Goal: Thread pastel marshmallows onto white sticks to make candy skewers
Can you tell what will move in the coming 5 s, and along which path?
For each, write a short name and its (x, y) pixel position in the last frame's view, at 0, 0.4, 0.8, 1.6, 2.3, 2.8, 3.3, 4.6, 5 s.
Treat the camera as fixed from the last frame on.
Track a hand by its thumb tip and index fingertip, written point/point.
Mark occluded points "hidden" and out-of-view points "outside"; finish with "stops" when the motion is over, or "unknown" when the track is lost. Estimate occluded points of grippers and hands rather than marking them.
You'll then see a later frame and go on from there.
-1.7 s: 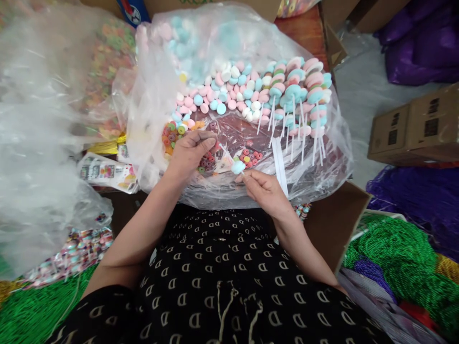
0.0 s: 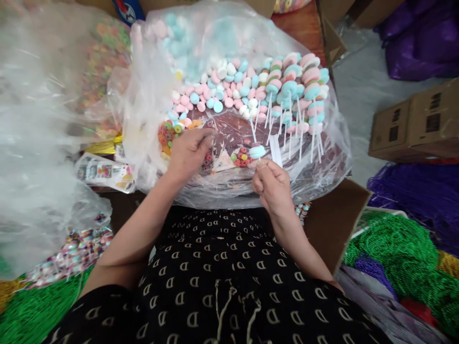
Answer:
white stick with blue marshmallow: (257, 151) (245, 154) (229, 164) (246, 152) (229, 164) (229, 162) (250, 150) stops
red candy ring: hidden hidden hidden hidden (207, 137) (210, 137) (234, 149) hidden hidden
left hand: (214, 140)/(220, 140) (204, 151)/(207, 150) (207, 131)/(208, 137) (205, 154)/(209, 153) (205, 135)/(206, 137) (210, 134)/(209, 135) (227, 145)/(231, 144) (230, 146)/(229, 147) (225, 144)/(225, 142)
right hand: (256, 157)/(251, 169) (245, 162)/(241, 174) (229, 174)/(227, 185) (245, 160)/(240, 171) (231, 173)/(228, 182) (230, 171)/(228, 181) (250, 157)/(245, 170) (252, 156)/(245, 167) (251, 157)/(243, 166)

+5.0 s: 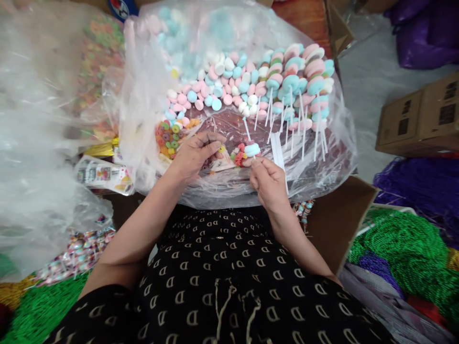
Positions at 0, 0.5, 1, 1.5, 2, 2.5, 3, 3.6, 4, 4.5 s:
white stick with blue marshmallow: (252, 149) (240, 144) (232, 166) (232, 166) (232, 166) (228, 167) (247, 150) (249, 149) (255, 147) (251, 150)
yellow candy ring: (222, 149) (232, 155) (214, 135) (216, 139) (214, 141) (216, 144) (247, 140) (248, 139) (255, 137) (250, 140)
left hand: (223, 144)/(223, 141) (236, 149)/(228, 148) (213, 132)/(207, 129) (217, 136)/(210, 129) (218, 142)/(211, 129) (217, 135)/(214, 134) (205, 133)/(204, 132) (216, 153)/(213, 156) (207, 154)/(210, 157) (203, 163)/(198, 164)
right hand: (250, 157)/(242, 166) (232, 157)/(231, 161) (233, 176)/(228, 184) (235, 177)/(228, 185) (234, 177)/(227, 184) (229, 178)/(224, 186) (245, 160)/(238, 167) (248, 159)/(240, 166) (253, 157)/(245, 164) (249, 162)/(241, 168)

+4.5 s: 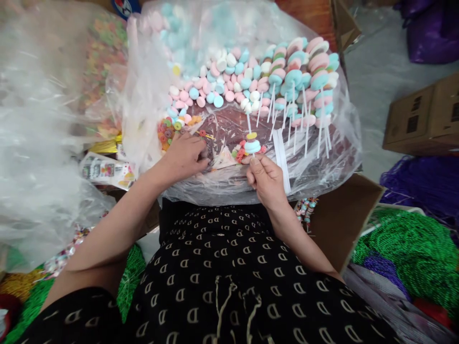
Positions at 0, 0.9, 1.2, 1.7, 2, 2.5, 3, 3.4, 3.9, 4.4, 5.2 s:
white stick with blue marshmallow: (252, 146) (237, 158) (243, 148) (243, 146) (242, 147) (242, 147) (236, 152) (236, 154) (236, 157) (236, 158) (234, 149)
yellow candy ring: (252, 136) (233, 149) (240, 138) (240, 137) (240, 138) (240, 138) (232, 143) (231, 146) (231, 149) (231, 150) (230, 139)
pink and blue marshmallow: (219, 100) (219, 100) (219, 100) (219, 100) (219, 100) (224, 106) (217, 115) (217, 124) (217, 129) (220, 135) hidden
left hand: (205, 160)/(200, 161) (208, 137)/(203, 140) (200, 133)/(202, 137) (198, 104)/(200, 104) (216, 104)/(218, 100) (221, 112)/(224, 109) (225, 116)/(218, 120) (220, 124)/(221, 120) (221, 133)/(218, 120) (224, 140)/(226, 131) unknown
right hand: (251, 158)/(242, 165) (237, 168)/(234, 178) (242, 158)/(236, 167) (242, 157)/(235, 166) (243, 156)/(235, 166) (242, 157)/(235, 166) (236, 162)/(231, 172) (236, 165)/(233, 173) (239, 167)/(233, 176) (238, 167)/(233, 177) (232, 159)/(227, 169)

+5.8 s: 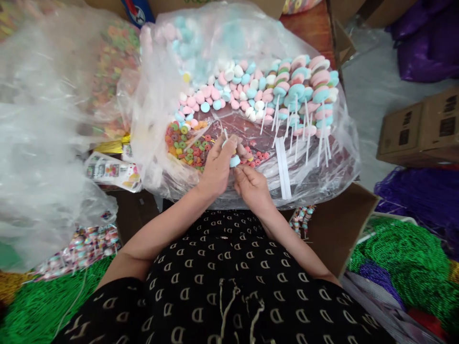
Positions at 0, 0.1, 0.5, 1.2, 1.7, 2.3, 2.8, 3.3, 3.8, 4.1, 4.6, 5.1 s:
white stick with blue marshmallow: (235, 161) (234, 161) (251, 151) (247, 150) (239, 151) (229, 151) (229, 150) (236, 153) (228, 166) (218, 169) stops
yellow candy ring: (243, 143) (244, 143) (249, 142) (245, 141) (237, 144) (226, 144) (226, 143) (234, 146) (223, 160) (213, 162) (214, 162) (218, 159)
pink and blue marshmallow: hidden hidden (247, 134) (242, 133) (234, 137) (223, 137) (224, 136) (230, 138) (218, 153) (208, 156) (208, 156) (213, 154)
left hand: (232, 134)/(241, 142) (230, 134)/(243, 139) (200, 145)/(202, 143) (199, 156)/(198, 159) (194, 153)/(200, 155) (187, 154)/(193, 155) (185, 159)/(190, 159) (203, 154)/(192, 157) (198, 143)/(190, 142) (197, 144)/(190, 144) (201, 151)/(198, 147) (202, 150)/(199, 147)
right hand: (233, 167)/(231, 178) (234, 165)/(231, 177) (252, 158)/(243, 164) (250, 160)/(242, 170) (243, 157)/(238, 173) (230, 163)/(237, 172) (232, 164)/(235, 171) (238, 161)/(241, 172) (234, 177)/(228, 186) (223, 178)/(219, 187) (221, 176)/(219, 186) (224, 173)/(222, 184)

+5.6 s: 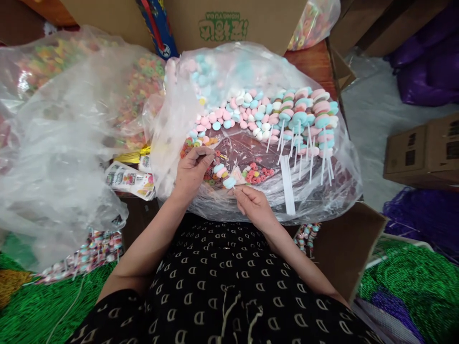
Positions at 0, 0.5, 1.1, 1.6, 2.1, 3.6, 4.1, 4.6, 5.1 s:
white stick with blue marshmallow: (229, 182) (229, 181) (230, 180) (224, 176) (227, 178) (248, 168) (248, 169) (249, 167) (250, 152)
yellow candy ring: (225, 176) (226, 174) (226, 173) (222, 169) hidden (247, 163) (246, 164) (248, 162) (249, 146)
pink and blue marshmallow: (220, 170) (221, 169) (223, 167) (220, 162) hidden (246, 156) (245, 157) (247, 155) (248, 139)
blue marshmallow: hidden hidden hidden hidden hidden (214, 126) (215, 126) (225, 141) (239, 163)
left hand: (214, 155)/(212, 154) (214, 158)/(214, 154) (219, 149)/(226, 156) (214, 136)/(223, 149) (222, 150)/(226, 161) (210, 127)/(211, 120) (211, 129)/(213, 127) (211, 131)/(215, 130) (240, 167)/(230, 164)
right hand: (232, 189)/(227, 198) (232, 188)/(229, 198) (232, 187)/(227, 196) (228, 191)/(223, 195) (230, 191)/(228, 198) (249, 178)/(242, 184) (248, 179)/(240, 183) (247, 177)/(241, 181) (241, 164)/(240, 163)

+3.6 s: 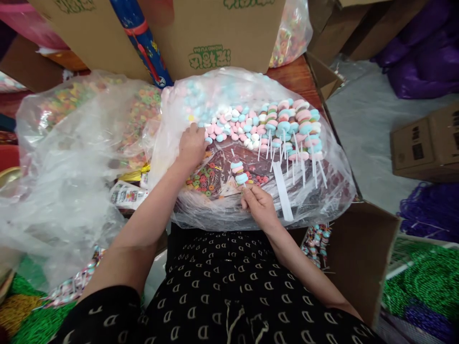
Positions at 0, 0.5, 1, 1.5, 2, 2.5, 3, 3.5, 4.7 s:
white stick with blue marshmallow: (241, 178) (241, 178) (241, 177) (240, 163) (244, 164) (240, 167) (234, 172) (239, 170) (233, 193)
yellow candy ring: (240, 173) (239, 174) (240, 172) (239, 157) (243, 158) (239, 161) (233, 167) (237, 164) (230, 188)
pink and blue marshmallow: (237, 166) (237, 167) (238, 165) (237, 151) (243, 152) (237, 154) (230, 160) (236, 157) (227, 183)
blue marshmallow: (209, 140) (209, 141) (218, 154) (231, 174) (234, 178) (231, 182) (226, 186) (227, 181) (218, 167)
pink marshmallow: hidden hidden hidden (225, 176) (225, 179) (224, 179) (221, 176) (227, 185) (216, 171)
left hand: (204, 142)/(205, 136) (206, 144)/(208, 142) (206, 146)/(210, 144) (231, 178)/(223, 175) (229, 178)/(224, 176) (225, 168)/(224, 176) (226, 169)/(226, 175) (234, 183)/(233, 173) (219, 169)/(222, 161)
right hand: (242, 188)/(237, 193) (241, 188)/(235, 193) (240, 187)/(236, 190) (233, 175)/(233, 173) (235, 174)/(239, 177) (231, 176)/(235, 181) (227, 182)/(230, 186) (235, 178)/(233, 183) (236, 203)/(231, 210)

